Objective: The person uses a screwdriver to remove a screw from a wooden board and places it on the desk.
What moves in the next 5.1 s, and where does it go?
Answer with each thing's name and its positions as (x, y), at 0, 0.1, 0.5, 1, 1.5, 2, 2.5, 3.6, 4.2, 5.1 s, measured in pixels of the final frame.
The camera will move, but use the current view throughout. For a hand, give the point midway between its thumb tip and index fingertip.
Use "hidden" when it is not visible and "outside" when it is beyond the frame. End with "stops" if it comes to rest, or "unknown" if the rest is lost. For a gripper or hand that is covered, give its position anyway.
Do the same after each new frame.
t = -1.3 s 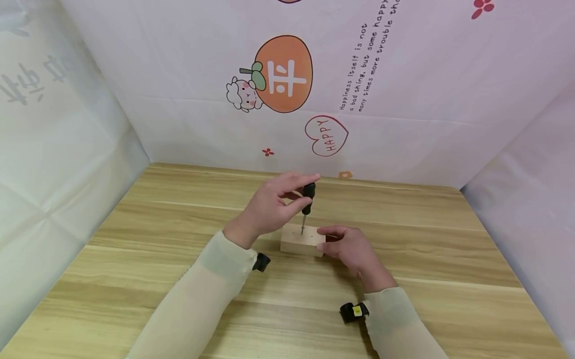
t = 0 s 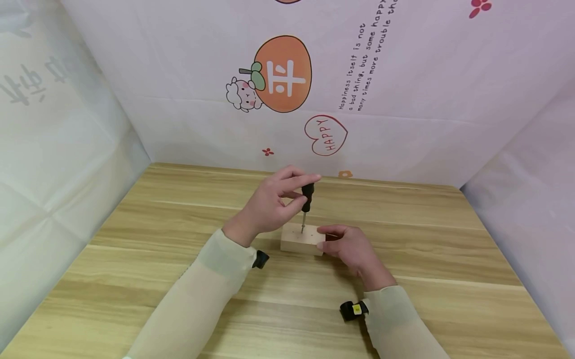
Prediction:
black-handled screwdriver: (306, 206) (306, 206) (305, 205) (303, 204) (303, 203) (303, 202) (301, 202) (265, 210) (238, 232) (233, 244)
small metal screw: (303, 231) (303, 231) (301, 230) (301, 229) (302, 229) (302, 229) (296, 234) (280, 279) stops
left hand: (320, 188) (318, 188) (316, 185) (318, 185) (318, 184) (318, 184) (318, 184) (273, 176) (248, 202) (246, 216)

